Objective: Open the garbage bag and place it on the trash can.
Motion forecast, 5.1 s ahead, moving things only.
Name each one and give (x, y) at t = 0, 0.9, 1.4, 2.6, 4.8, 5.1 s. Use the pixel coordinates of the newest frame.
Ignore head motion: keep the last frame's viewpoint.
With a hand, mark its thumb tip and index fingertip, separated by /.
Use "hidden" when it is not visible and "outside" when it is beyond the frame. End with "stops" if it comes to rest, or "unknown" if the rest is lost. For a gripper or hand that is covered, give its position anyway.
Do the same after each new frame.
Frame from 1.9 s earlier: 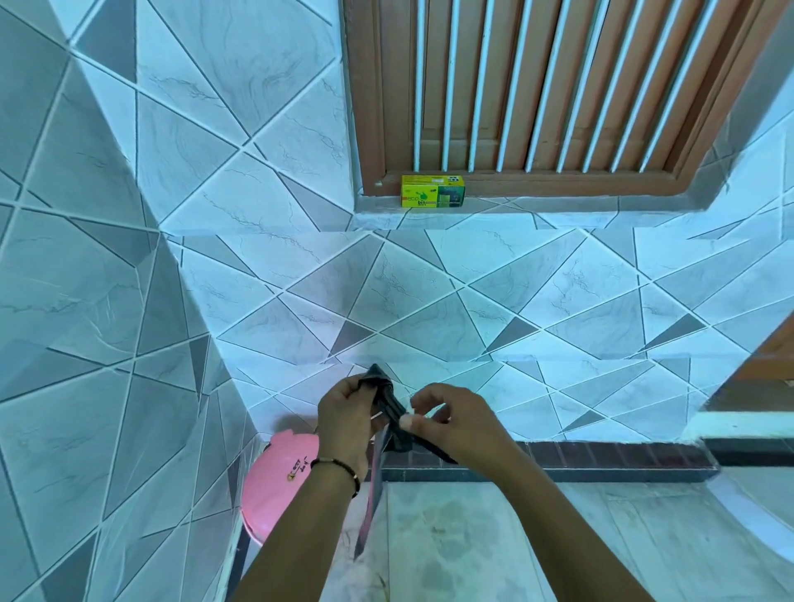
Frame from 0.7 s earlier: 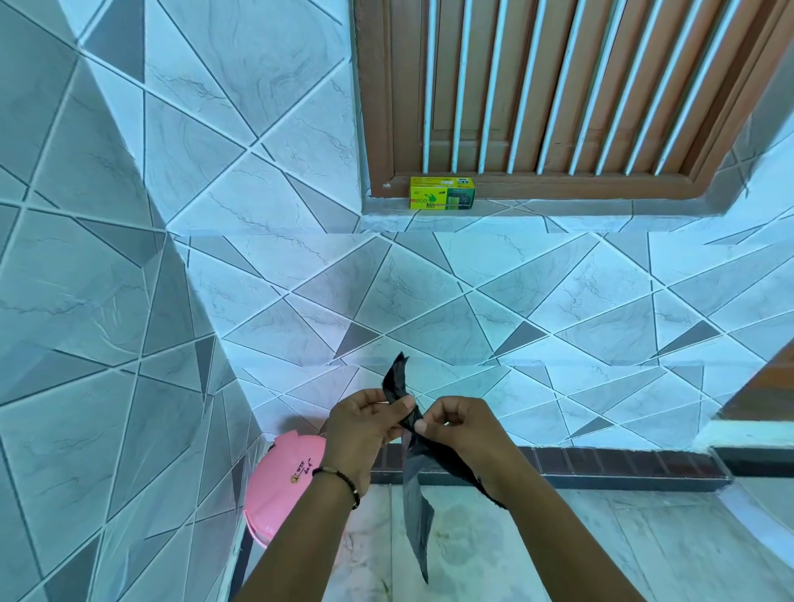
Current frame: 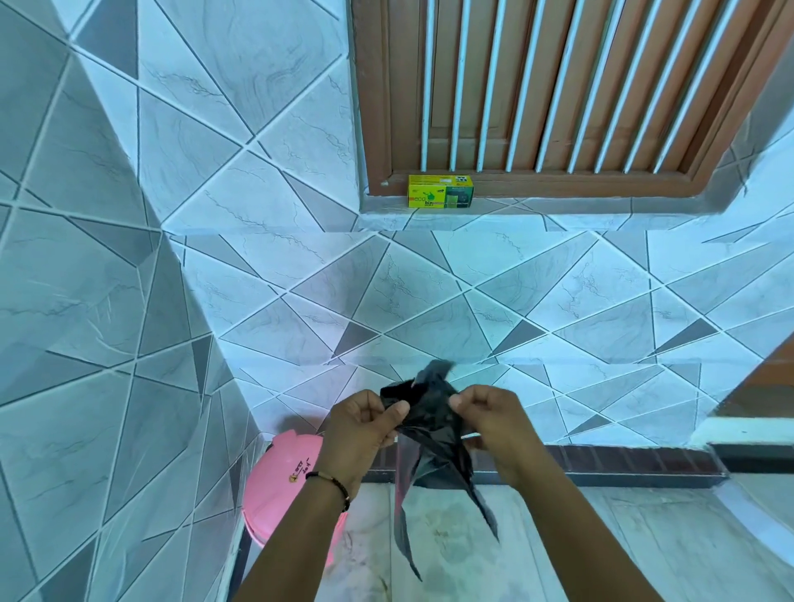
black garbage bag: (431, 434) (431, 462) (424, 418) (430, 449) (411, 481) (363, 471)
left hand: (406, 407)/(382, 421) (347, 392)/(360, 381) (324, 352)/(330, 375) (306, 433)/(299, 420) (292, 457)/(280, 409) (244, 509)/(229, 448)
right hand: (449, 399)/(454, 413) (453, 421)/(445, 420) (520, 375)/(499, 346) (553, 415)/(536, 409) (518, 432)/(514, 407) (465, 414)/(463, 399)

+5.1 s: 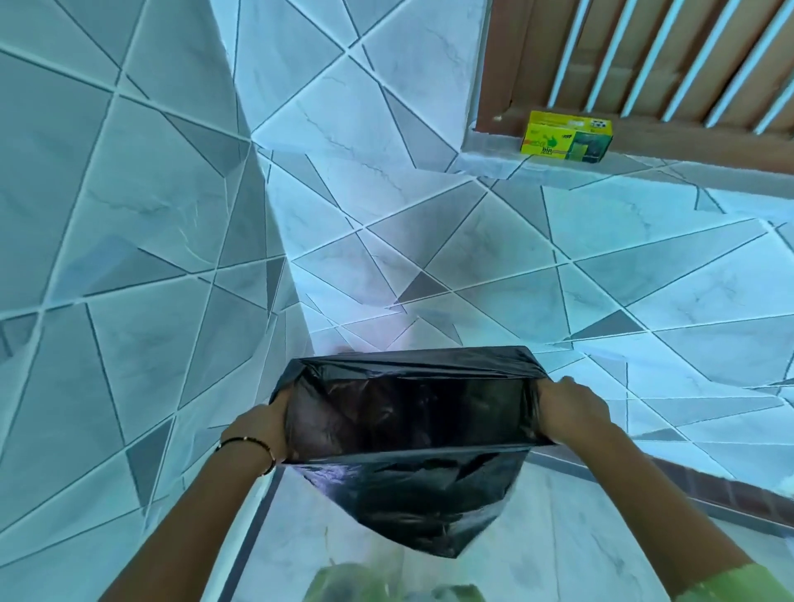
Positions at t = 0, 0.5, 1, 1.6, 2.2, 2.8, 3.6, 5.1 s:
black garbage bag: (416, 437) (361, 364) (362, 339) (360, 368) (329, 381) (323, 368) (331, 403) (341, 405)
left hand: (296, 440)/(290, 378) (245, 395)/(239, 336) (250, 390)/(246, 338) (264, 408)/(269, 362) (252, 410)/(245, 383) (254, 402)/(244, 374) (286, 418)/(280, 394) (305, 421)/(297, 400)
right hand: (540, 410)/(539, 391) (478, 346)/(480, 342) (476, 335)/(476, 328) (452, 353)/(451, 351) (404, 363)/(397, 366) (393, 365)/(396, 359) (372, 396)/(368, 391) (382, 396)/(378, 380)

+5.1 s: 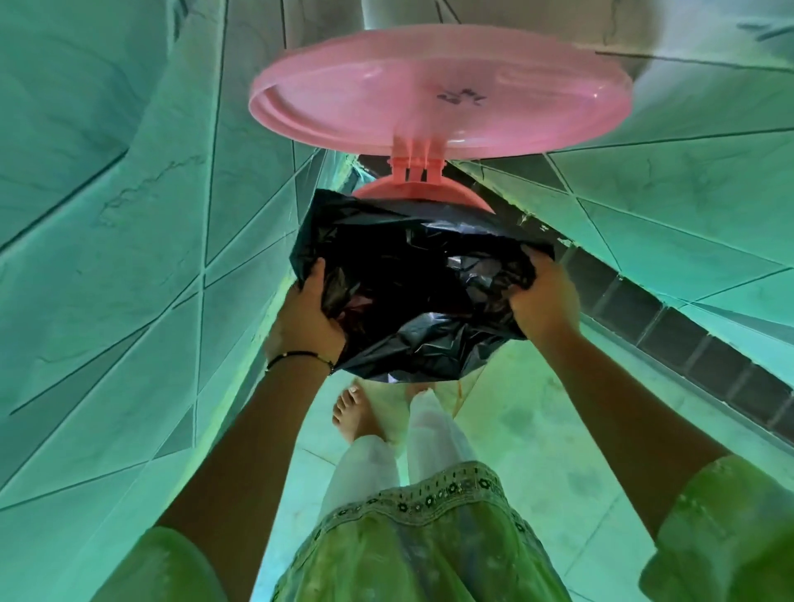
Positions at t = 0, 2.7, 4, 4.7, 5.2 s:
black garbage bag: (419, 288) (407, 269) (413, 274) stops
left hand: (332, 313)/(316, 251) (335, 220)/(329, 189) (333, 362)/(342, 363) (320, 328)/(361, 321) (283, 333)/(312, 328)
right hand: (515, 289)/(516, 238) (478, 189)/(490, 157) (485, 354)/(482, 357) (503, 322)/(499, 318) unknown

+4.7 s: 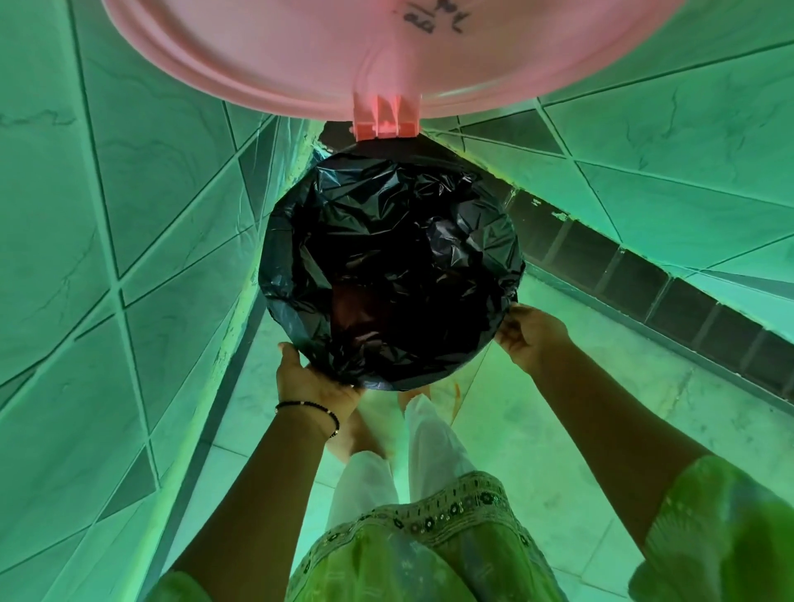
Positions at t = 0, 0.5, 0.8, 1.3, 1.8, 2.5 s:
black garbage bag: (392, 267) (392, 270) (396, 272) (420, 283) hidden hidden
pink trash can lid: (397, 47) (397, 47) (397, 47) outside (406, 269) (395, 279)
left hand: (290, 340)/(339, 327) (248, 350)/(284, 339) unknown

